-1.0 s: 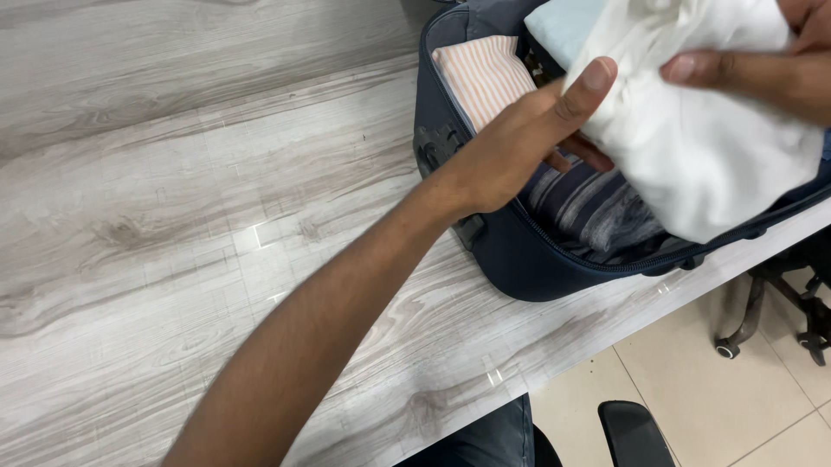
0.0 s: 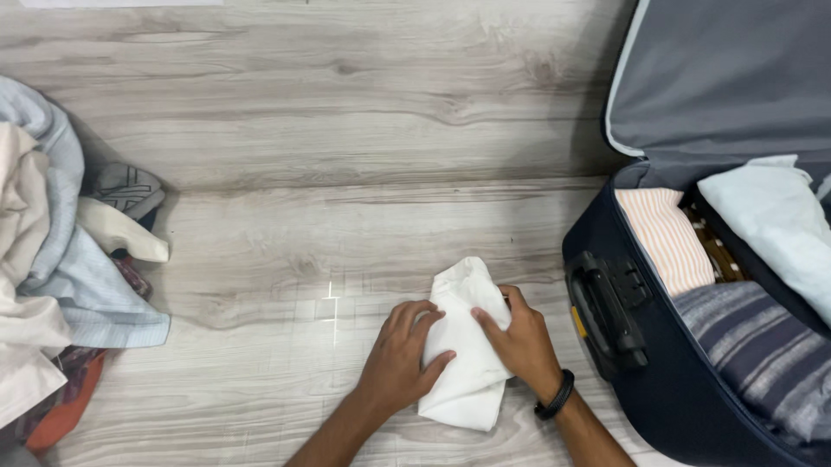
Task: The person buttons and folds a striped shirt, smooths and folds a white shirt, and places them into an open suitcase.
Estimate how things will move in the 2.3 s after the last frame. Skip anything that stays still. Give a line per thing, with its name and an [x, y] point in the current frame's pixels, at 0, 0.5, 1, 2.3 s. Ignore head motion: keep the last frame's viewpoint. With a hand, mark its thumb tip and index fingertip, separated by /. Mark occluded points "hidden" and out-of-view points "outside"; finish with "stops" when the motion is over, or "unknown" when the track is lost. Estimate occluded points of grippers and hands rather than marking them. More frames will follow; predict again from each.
left hand: [450, 358]/[438, 318] [457, 373]/[455, 342] [410, 326]/[412, 311] [423, 405]/[421, 365]
right hand: [476, 314]/[494, 297] [502, 325]/[518, 292] [469, 327]/[472, 287] [438, 360]/[446, 310]

